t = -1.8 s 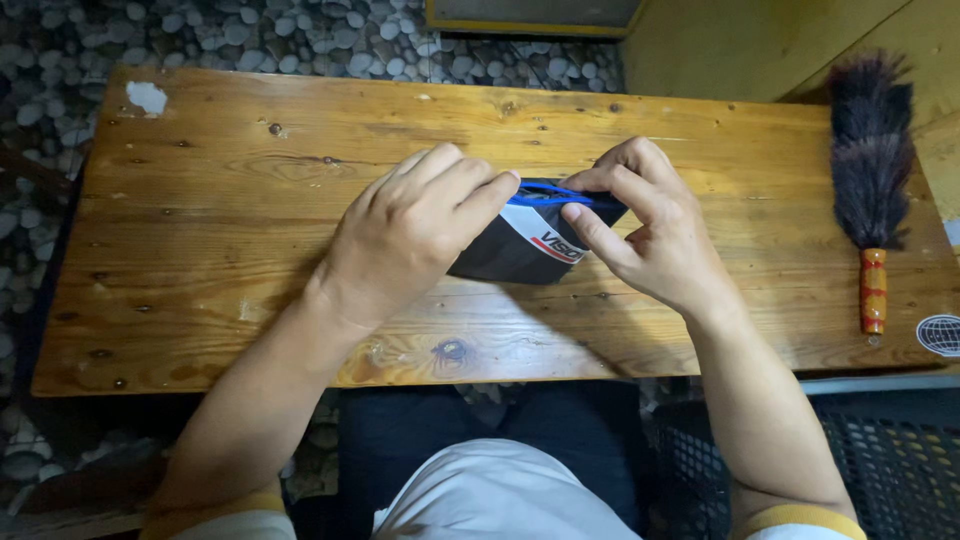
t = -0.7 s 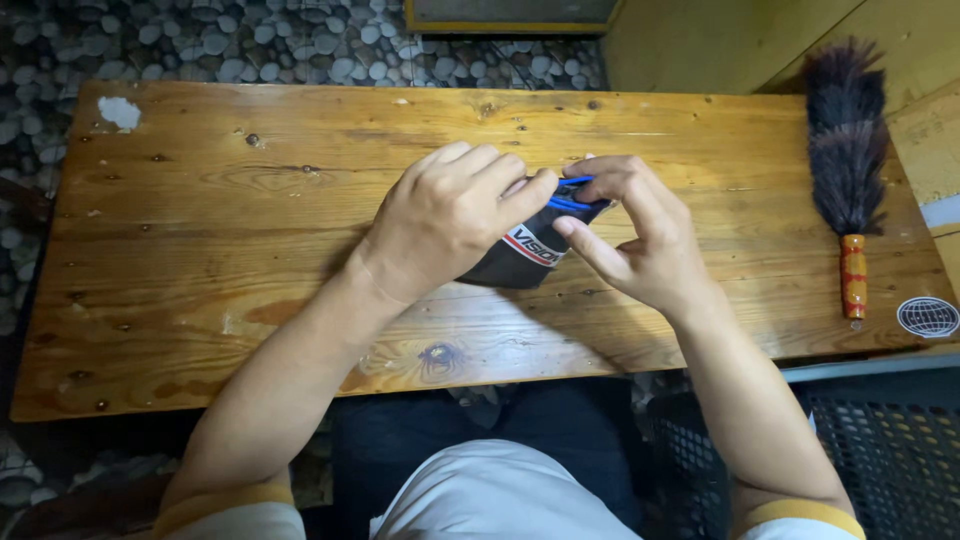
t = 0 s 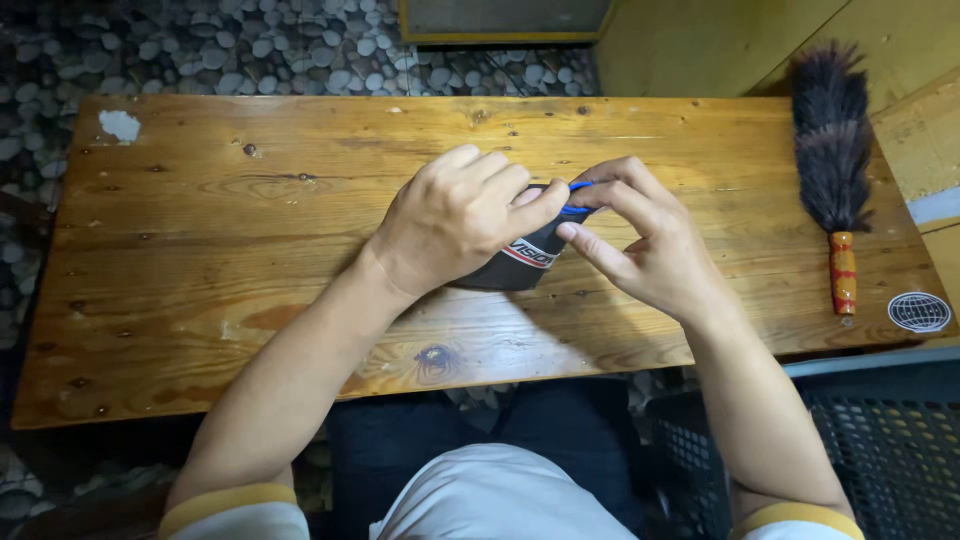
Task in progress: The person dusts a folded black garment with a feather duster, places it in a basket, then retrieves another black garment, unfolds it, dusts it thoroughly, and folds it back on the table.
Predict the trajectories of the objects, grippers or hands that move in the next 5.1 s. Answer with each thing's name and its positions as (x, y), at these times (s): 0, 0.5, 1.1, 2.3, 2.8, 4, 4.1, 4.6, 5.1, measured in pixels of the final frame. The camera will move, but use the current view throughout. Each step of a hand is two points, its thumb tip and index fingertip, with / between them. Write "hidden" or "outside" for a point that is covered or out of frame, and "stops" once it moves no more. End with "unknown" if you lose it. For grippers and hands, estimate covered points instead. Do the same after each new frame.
black VISION pouch with blue zipper: (519, 252) (517, 262) (544, 191) (544, 190) (542, 189) (542, 193) (539, 215) (553, 213) (543, 219)
feather duster with orange handle: (833, 171) (833, 171) (833, 171) (803, 164) (693, 183) (675, 118) (662, 124) (534, 227) (669, 201)
left hand: (538, 183)/(557, 187) (565, 180)/(589, 180) (532, 247)/(524, 178) (501, 209)/(467, 179) (504, 234)/(464, 179) (490, 216)/(486, 146) (478, 234)/(498, 189) (508, 270)/(475, 205) (511, 268)/(470, 186)
right hand: (564, 228)/(570, 203) (559, 232)/(559, 194) (619, 213)/(627, 209) (794, 236)/(807, 245) (707, 278)/(704, 241) (651, 203)/(649, 200) (644, 210)/(639, 209) (629, 319)/(619, 286) (689, 304)/(689, 264)

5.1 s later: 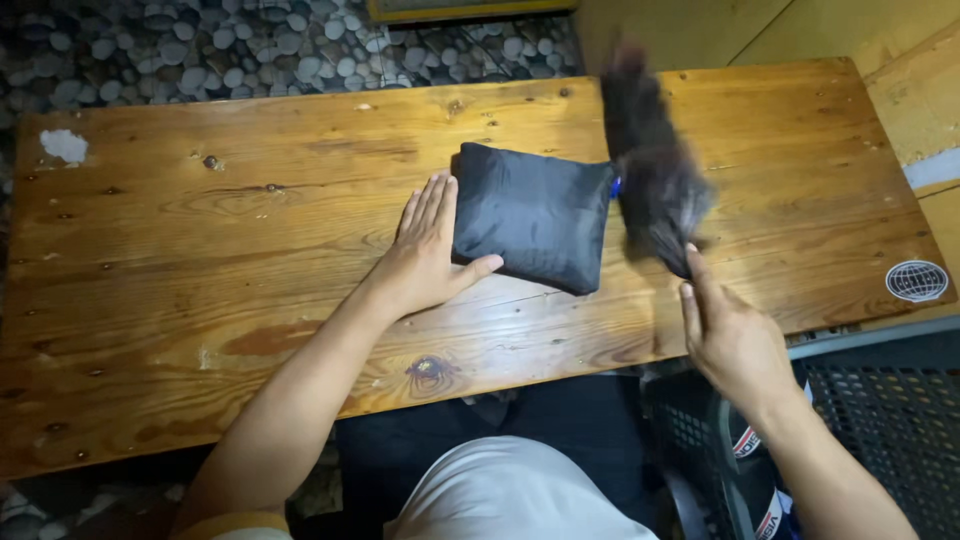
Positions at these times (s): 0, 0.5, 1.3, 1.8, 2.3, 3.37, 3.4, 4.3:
black VISION pouch with blue zipper: (531, 216) (533, 213) (516, 187) (482, 197) (511, 214) (506, 200) (501, 201) (509, 198)
feather duster with orange handle: (663, 195) (640, 143) (457, 225) (571, 203) (668, 194) (613, 190) (569, 205) (797, 140)
left hand: (500, 271)/(452, 186) (483, 215)/(444, 184) (429, 186)/(432, 169) (446, 196)/(432, 162) (453, 255)/(481, 203) (470, 241)/(430, 190) (470, 241)/(430, 189) (464, 211)/(431, 207)
right hand: (687, 296)/(686, 253) (658, 231)/(666, 230) (553, 341)/(541, 290) (639, 337)/(639, 275) (699, 364)/(705, 296) (654, 320)/(644, 282) (647, 325)/(635, 286) (713, 179)/(734, 185)

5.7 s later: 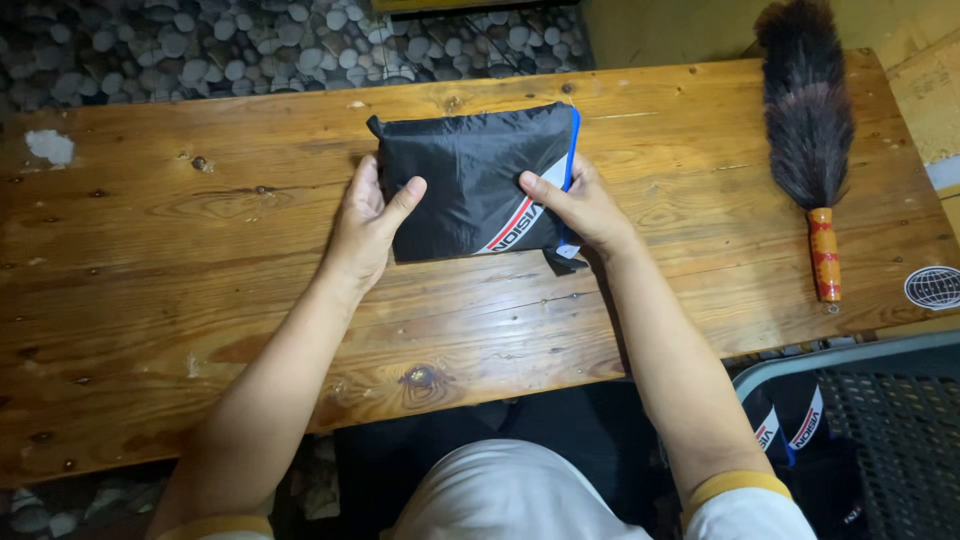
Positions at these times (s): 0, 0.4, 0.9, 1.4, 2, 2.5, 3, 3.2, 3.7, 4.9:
black VISION pouch with blue zipper: (474, 180) (473, 179) (473, 181) (473, 185) (501, 200) (801, 319) outside outside (805, 490) (754, 464)
left hand: (423, 176)/(405, 149) (417, 176)/(405, 148) (419, 178)/(409, 152) (405, 164)/(407, 146) (442, 158)/(439, 168) (742, 281)/(728, 282) (908, 509)/(881, 496) (854, 523)/(828, 507) (798, 504)/(758, 446) (778, 506)/(744, 464)
right hand: (513, 174)/(524, 169) (512, 168)/(522, 163) (514, 170)/(524, 166) (508, 173)/(521, 167) (539, 171)/(554, 162) (882, 314)/(876, 288) outside outside (862, 496)/(857, 466) (760, 429)/(768, 393)

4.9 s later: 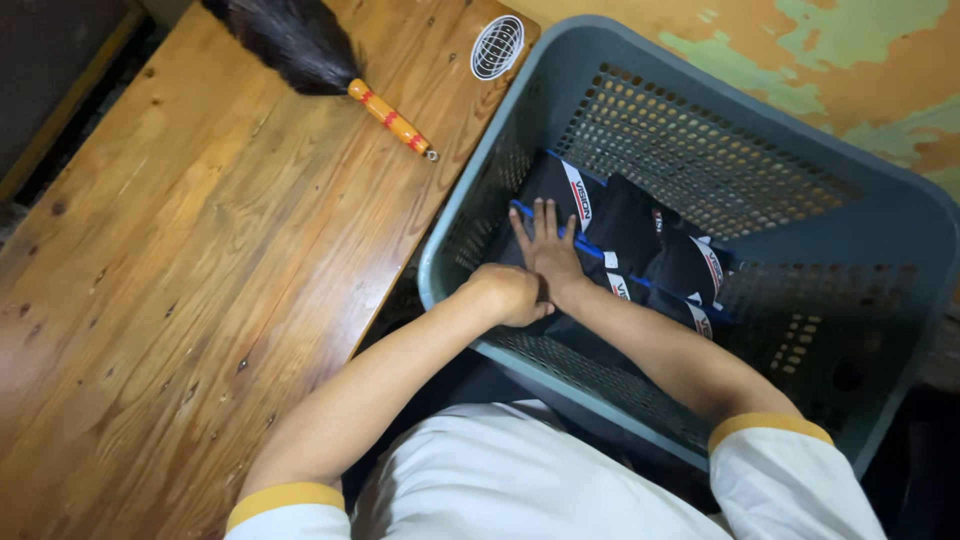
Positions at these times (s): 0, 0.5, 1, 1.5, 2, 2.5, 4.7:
black VISION pouch with blue zipper: (552, 270) (541, 264) (475, 317) hidden hidden hidden hidden
left hand: (554, 306)/(527, 291) (508, 307)/(509, 280) (119, 420)/(94, 401) outside outside outside outside
right hand: (532, 243)/(513, 212) (522, 258)/(508, 207) (368, 183)/(357, 159) (86, 346)/(58, 301) (87, 338)/(71, 294) outside outside

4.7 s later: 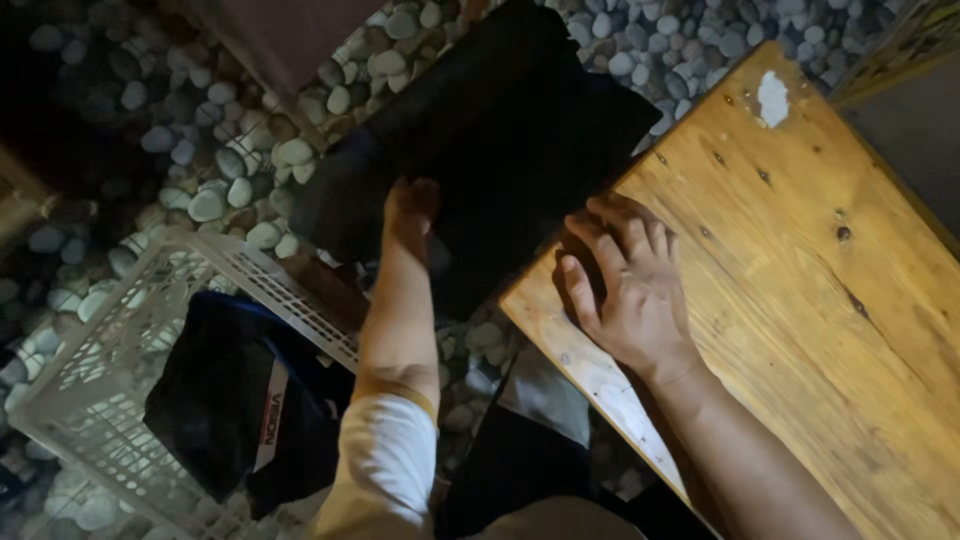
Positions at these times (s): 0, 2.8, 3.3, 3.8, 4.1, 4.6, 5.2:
long folded black garment: (480, 150) (670, 211) outside (873, 442) (933, 486) (957, 504) outside
right hand: (567, 264)/(567, 226) outside outside outside outside outside outside

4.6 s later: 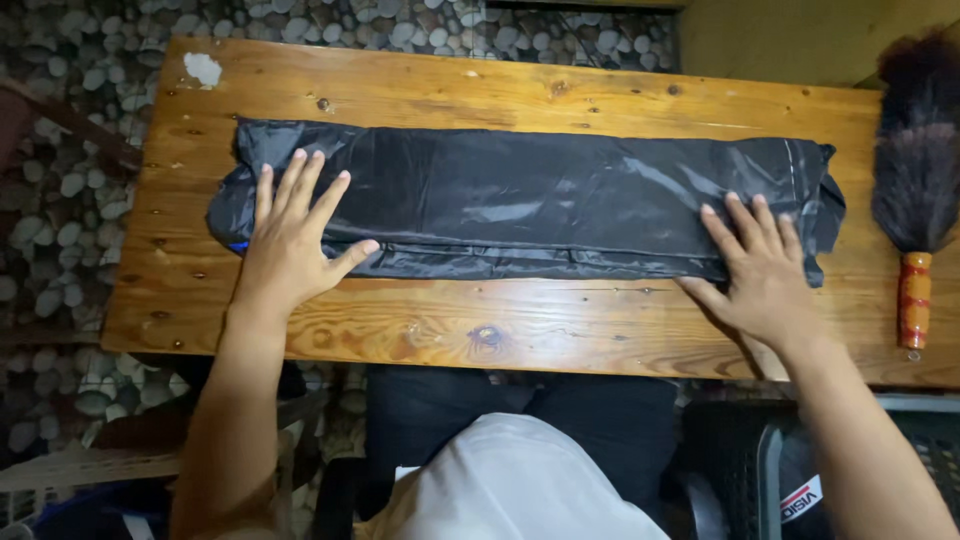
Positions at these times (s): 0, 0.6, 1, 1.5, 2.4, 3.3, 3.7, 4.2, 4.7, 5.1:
feather duster with orange handle: (918, 177) (918, 177) (918, 177) (918, 177) (918, 177) (918, 177) (918, 177) (918, 177) (921, 177) (707, 195)
long folded black garment: (525, 206) (523, 205) (514, 209) (530, 208) (526, 206) (527, 214) (537, 230) (552, 180) (554, 170) (549, 171)
left hand: (373, 245)/(347, 175) (485, 197)/(479, 142) (347, 163)/(314, 125) (347, 276)/(329, 188) (315, 241)/(342, 218) (306, 226)/(327, 218) (286, 220)/(312, 211) (353, 104)/(333, 72) (309, 170)/(288, 131) (265, 152)/(251, 115)
right hand: (685, 283)/(706, 210) (505, 204)/(507, 149) (741, 205)/(759, 164) (734, 275)/(749, 207) (751, 289)/(725, 234) (775, 277)/(746, 244) (824, 274)/(789, 245) (803, 146)/(828, 110) (912, 265)/(938, 277) (643, 314)/(648, 313)

